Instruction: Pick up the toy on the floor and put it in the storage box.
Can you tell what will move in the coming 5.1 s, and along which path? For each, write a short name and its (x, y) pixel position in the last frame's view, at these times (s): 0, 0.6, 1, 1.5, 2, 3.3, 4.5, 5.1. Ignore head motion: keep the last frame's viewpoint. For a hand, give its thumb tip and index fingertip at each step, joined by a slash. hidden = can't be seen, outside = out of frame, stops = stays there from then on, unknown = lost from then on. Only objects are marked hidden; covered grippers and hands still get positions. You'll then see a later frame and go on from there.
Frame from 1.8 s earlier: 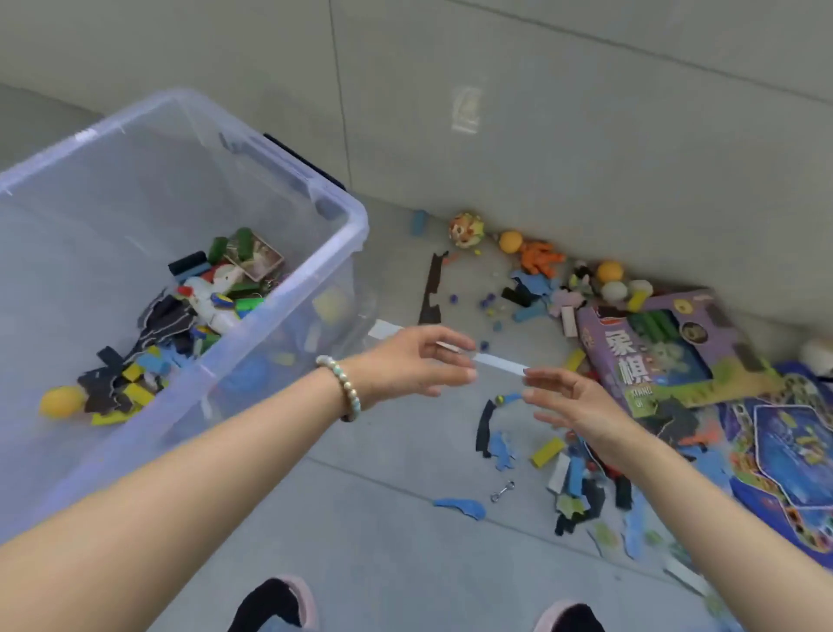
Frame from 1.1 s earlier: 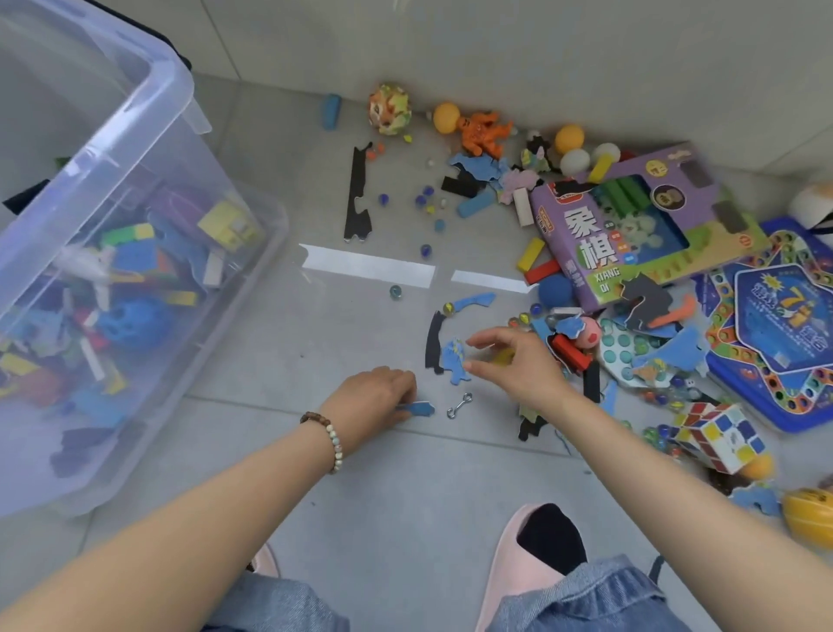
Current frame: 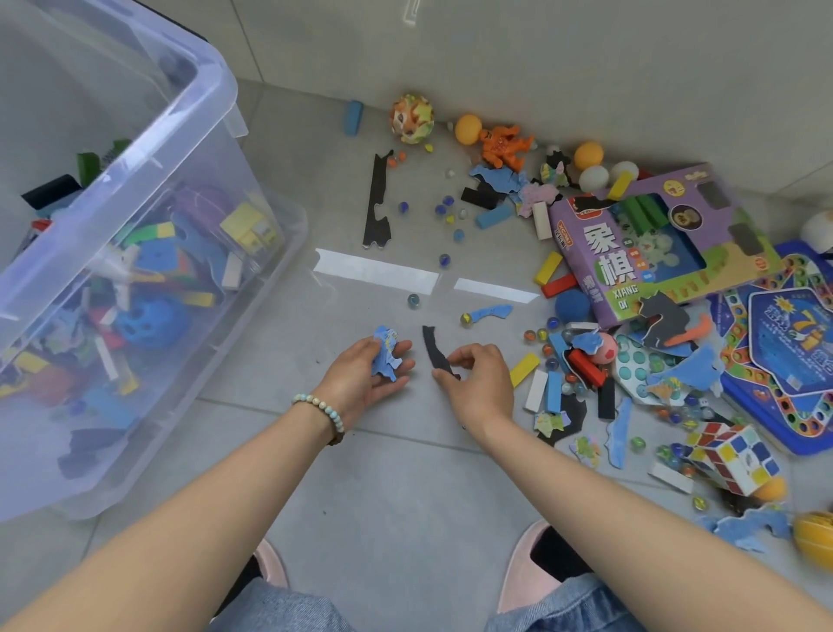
blue animal-shaped puzzle piece: (387, 353) (423, 325) (425, 324) (400, 332) (356, 306) (375, 284) (376, 238) outside
curved black puzzle piece: (436, 352) (413, 340) (418, 342) (386, 334) (340, 307) (360, 282) (357, 206) outside
curved blue puzzle strip: (491, 313) (491, 313) (491, 314) (404, 346) (363, 322) (381, 302) (374, 267) outside
handful of glass marbles: (446, 210) (446, 210) (446, 210) (446, 210) (446, 210) (446, 205) (453, 186) (14, 176)
left hand: (379, 338)/(398, 338) (419, 319)/(433, 320) (416, 306)/(438, 316) (397, 309)/(410, 312) (350, 284)/(362, 285) (371, 259)/(383, 259) (378, 201)/(393, 211) outside
right hand: (437, 365)/(449, 358) (499, 307)/(503, 288) (499, 315)/(507, 309) (437, 296)/(446, 277) (423, 262)/(416, 255) (460, 181)/(451, 199) (447, 155)/(447, 171) outside

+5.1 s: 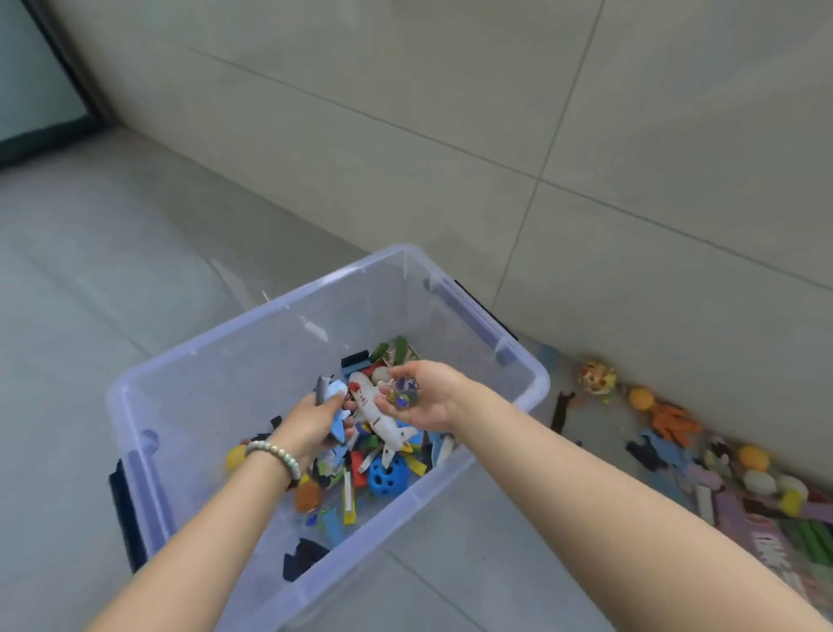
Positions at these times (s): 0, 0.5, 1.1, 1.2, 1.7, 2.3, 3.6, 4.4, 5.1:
small orange beads: (578, 402) (578, 402) (578, 402) (578, 402) (578, 402) (578, 402) (609, 428) (592, 422) (578, 418)
orange ping-pong ball: (640, 397) (640, 397) (640, 397) (640, 397) (640, 397) (640, 397) (640, 397) (561, 446) (545, 448)
left hand: (345, 391)/(350, 403) (348, 406)/(347, 394) (686, 526)/(652, 484) (683, 524)/(644, 490) (566, 441)/(544, 431) (564, 418)/(545, 408) (618, 416)/(633, 415) (584, 402)/(606, 410) (580, 399)/(594, 406)
right hand: (390, 374)/(379, 375) (457, 359)/(439, 358) outside/(827, 534) outside/(808, 532) (592, 442)/(598, 433) (632, 420)/(629, 421) (619, 412)/(603, 412) (601, 421)/(604, 401) (601, 398)/(615, 388)

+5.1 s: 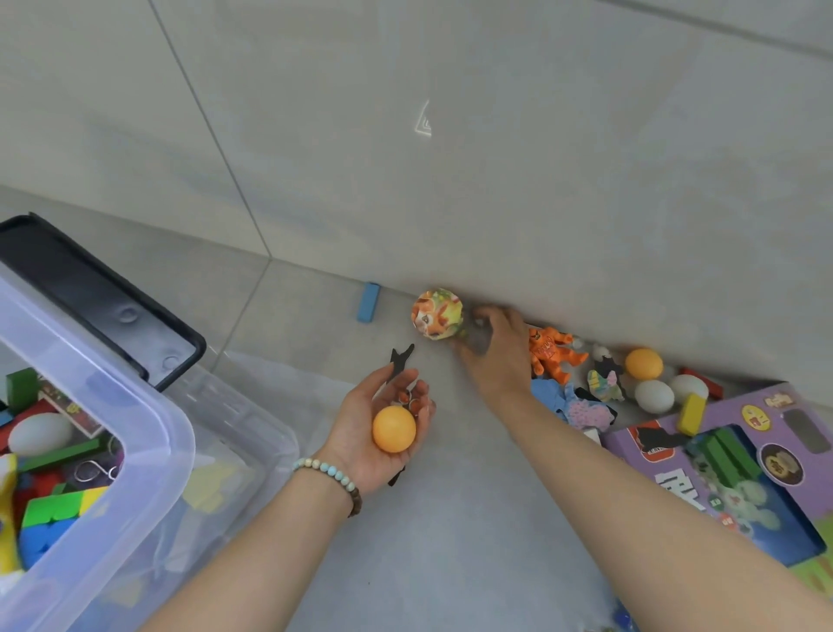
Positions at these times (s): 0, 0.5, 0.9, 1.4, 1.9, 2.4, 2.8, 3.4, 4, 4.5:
small orange beads: (405, 397) (395, 407) (407, 436) (427, 403) hidden hidden hidden hidden hidden hidden
orange ping-pong ball: (394, 429) (387, 436) (399, 464) (418, 435) (25, 522) (144, 408) stops
small yellow bead: (461, 336) (477, 361) (485, 393) (516, 349) hidden hidden hidden hidden hidden hidden
colorful patterned ball: (437, 314) (437, 314) (437, 314) (437, 314) (437, 314) (437, 314) (437, 314) (436, 314) (539, 420) hidden
long black puzzle strip: (398, 365) (398, 365) (398, 365) (398, 365) (398, 365) (398, 365) (398, 365) (394, 409) (437, 426) outside
left hand: (404, 365)/(420, 375) (398, 374)/(412, 384) (410, 405)/(427, 416) (444, 368)/(455, 397) outside outside (233, 544)/(246, 487) (397, 396)/(358, 376) (452, 428)/(435, 415) unknown
right hand: (453, 339)/(470, 319) (474, 362)/(478, 346) (479, 399)/(475, 370) (512, 324)/(498, 314) outside outside (541, 479)/(517, 429) (425, 295)/(468, 306) (537, 433)/(522, 388) unknown

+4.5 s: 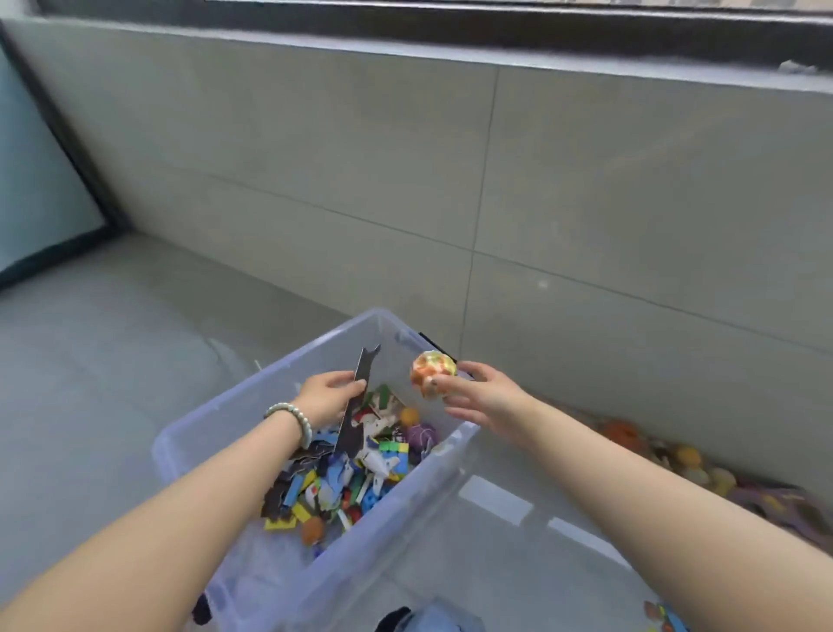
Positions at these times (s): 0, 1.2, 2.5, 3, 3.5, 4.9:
blue wooden block: hidden (518, 386) (396, 405) hidden hidden hidden
orange toy tiger: (622, 434) (618, 440) (450, 403) (420, 403) (393, 404) (393, 404)
blue wooden block: (611, 493) (611, 493) (611, 493) (611, 493) (611, 493) (598, 481)
left hand: (368, 386)/(357, 380) (535, 403)/(511, 382) (397, 409)/(393, 393) (559, 421)/(552, 393) (616, 493)/(606, 442) (618, 488)/(603, 462)
right hand: (430, 380)/(449, 365) (620, 430)/(631, 425) (459, 403)/(461, 400) (638, 449)/(638, 438) (660, 510)/(664, 502) (621, 477)/(636, 467)

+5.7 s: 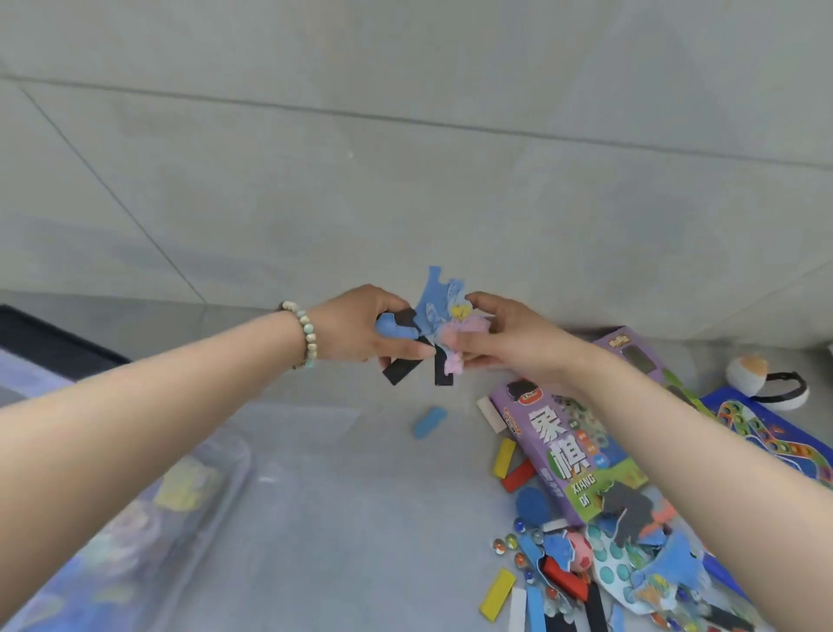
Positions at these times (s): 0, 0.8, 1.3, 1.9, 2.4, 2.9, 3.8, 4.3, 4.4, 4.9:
bunch of blue, pink and black puzzle pieces: (436, 326) outside hidden hidden hidden hidden hidden hidden hidden hidden
blue wooden block: (428, 421) (428, 421) (428, 421) (434, 418) (441, 473) (416, 480) (423, 472) hidden hidden hidden
yellow wooden block: (504, 457) (504, 457) (504, 457) (496, 447) (487, 425) (485, 438) (415, 481) (437, 467) (421, 457) (454, 463)
red wooden block: (519, 476) (519, 476) (519, 476) (519, 476) (519, 476) (519, 476) (495, 480) (422, 462) (409, 459) (436, 467)
white wooden block: (491, 414) (491, 414) (491, 414) (491, 414) (491, 414) (491, 414) (491, 414) (491, 414) (472, 391) (446, 451)
left hand: (431, 348)/(403, 342) outside (389, 402)/(377, 357) (443, 429)/(431, 407) (434, 445)/(425, 423) (440, 481)/(415, 469) (418, 437)/(441, 448) (422, 423)/(448, 432) (408, 418)/(431, 429) (431, 421)/(464, 432)
right hand: (441, 339)/(436, 319) outside (465, 406)/(475, 373) (491, 456)/(497, 445) (477, 438)/(491, 407) (473, 445)/(489, 419) (479, 487)/(487, 443) (437, 440)/(445, 405) (456, 406)/(454, 399) (499, 444)/(466, 441)

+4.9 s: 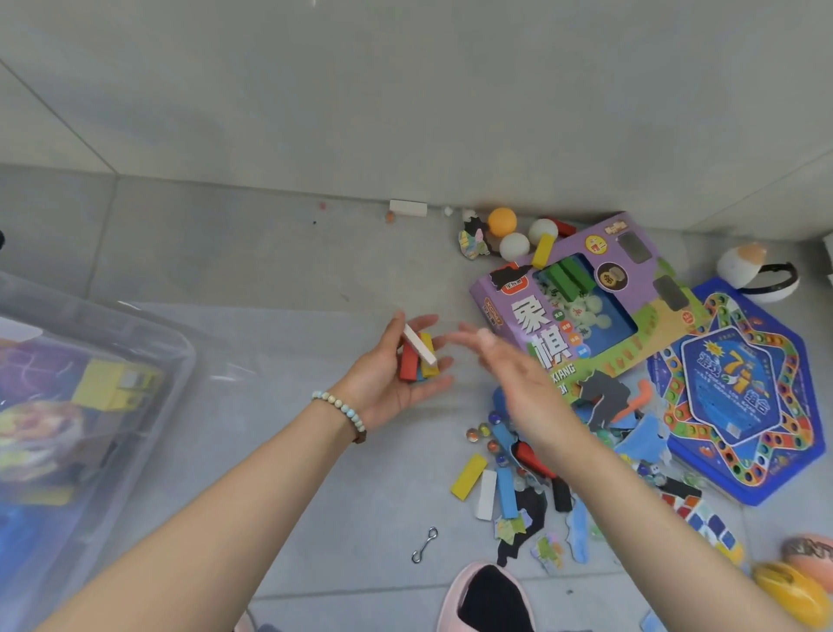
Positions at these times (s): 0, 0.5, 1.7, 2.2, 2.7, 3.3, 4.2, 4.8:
yellow wooden block: (428, 357) (414, 390) hidden hidden hidden hidden hidden hidden
red wooden block: (409, 361) (403, 381) hidden hidden hidden hidden hidden hidden
white wooden block: (419, 344) (422, 374) hidden hidden hidden hidden hidden hidden
round blue toy: hidden (502, 389) outside stops
bunch of ping-pong balls and small toys: (510, 237) (510, 237) (510, 237) (510, 237) (492, 233) (474, 238) outside outside
left hand: (403, 312)/(440, 324) (416, 320)/(432, 353) (28, 92)/(102, 106) (397, 224)/(395, 218) (403, 227)/(410, 228) (381, 243)/(394, 243) unknown
right hand: (481, 332)/(443, 330) (490, 399)/(488, 372) (447, 128)/(438, 131) (495, 240)/(513, 196) (454, 243)/(488, 210) (452, 242)/(463, 223) unknown

